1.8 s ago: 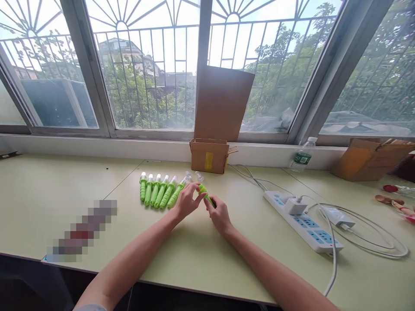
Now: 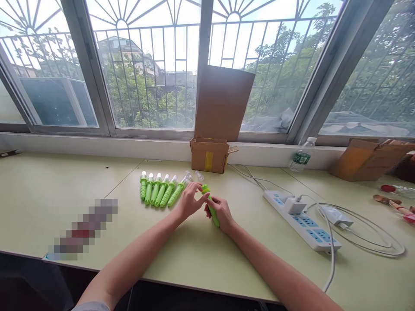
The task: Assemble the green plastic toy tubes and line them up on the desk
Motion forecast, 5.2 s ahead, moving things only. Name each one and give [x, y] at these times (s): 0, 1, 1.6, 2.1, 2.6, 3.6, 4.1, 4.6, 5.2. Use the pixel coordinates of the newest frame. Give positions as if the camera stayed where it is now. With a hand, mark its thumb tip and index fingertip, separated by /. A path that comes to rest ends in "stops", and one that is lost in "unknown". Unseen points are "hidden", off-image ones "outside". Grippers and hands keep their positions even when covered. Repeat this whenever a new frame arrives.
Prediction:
green plastic toy tube: [211, 206] [209, 195] [208, 195] [208, 196] [209, 202] [207, 198] [210, 203] stops

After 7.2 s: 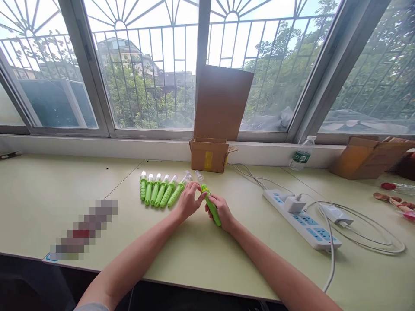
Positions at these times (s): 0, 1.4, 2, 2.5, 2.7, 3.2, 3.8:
green plastic toy tube: [211, 206] [211, 206] [209, 202] [207, 195] [207, 195] [209, 200] [212, 200]

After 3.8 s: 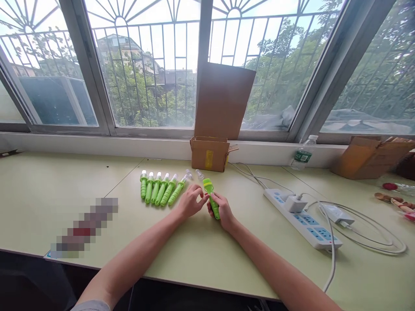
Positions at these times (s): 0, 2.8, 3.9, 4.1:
green plastic toy tube: [212, 199] [190, 165] [195, 169] [199, 176]
white plastic nozzle tip: [189, 174] hidden [191, 176] [194, 183]
right hand: [211, 195]/[207, 199] [187, 168]/[188, 172] [193, 174]/[192, 178] [197, 183]/[196, 185]

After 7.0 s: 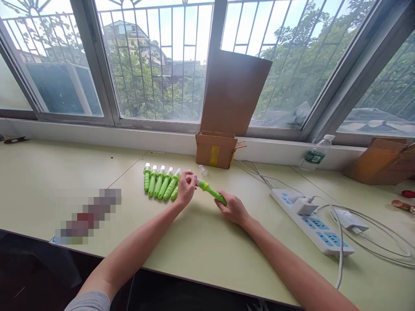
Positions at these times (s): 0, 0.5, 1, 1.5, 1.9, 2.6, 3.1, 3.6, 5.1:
green plastic toy tube: [213, 193] [214, 192] [214, 192] [214, 192] [215, 193] [217, 190] [228, 183] stops
white plastic nozzle tip: [196, 182] [197, 182] [197, 182] [197, 182] [198, 182] [202, 179] [223, 163] [228, 163] [223, 165]
clear plastic cap: [203, 170] [203, 170] [203, 170] [203, 170] [203, 170] [203, 170] [203, 170] [203, 170] [221, 206]
left hand: [197, 176]/[194, 175] [201, 179]/[195, 176] [201, 179]/[195, 177] [202, 180]/[196, 178] [204, 181]/[197, 177] [206, 181]/[201, 176] [210, 195]/[210, 187] [215, 193]/[210, 183] [223, 216]/[226, 204]
right hand: [218, 201]/[215, 197] [218, 200]/[218, 195] [218, 198]/[216, 195] [218, 199]/[216, 197] [217, 200]/[217, 197] [219, 197]/[217, 195] [227, 191]/[229, 184] [227, 190]/[229, 184] [227, 190]/[226, 186]

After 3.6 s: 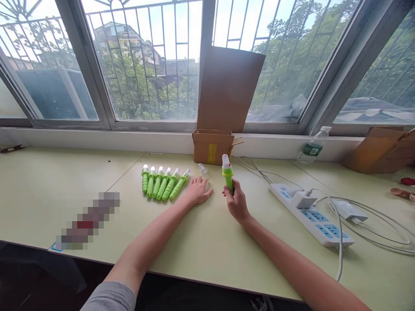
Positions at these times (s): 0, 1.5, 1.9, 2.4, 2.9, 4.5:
green plastic toy tube: [229, 181] [227, 181] [224, 182] [220, 191] [210, 199] [212, 192]
white plastic nozzle tip: [226, 161] [220, 162] [218, 163] [216, 164] [206, 170] [194, 176]
clear plastic cap: [203, 168] [218, 205] [212, 196] [197, 189] [199, 185] [180, 171]
left hand: [214, 191]/[209, 182] [222, 215]/[225, 201] [207, 190]/[210, 191] [193, 184]/[195, 184] [202, 181]/[205, 189] [189, 169]/[186, 165]
right hand: [226, 188]/[227, 181] [225, 188]/[225, 183] [223, 189]/[222, 186] [218, 192]/[217, 191] [209, 202]/[204, 202] [214, 200]/[211, 191]

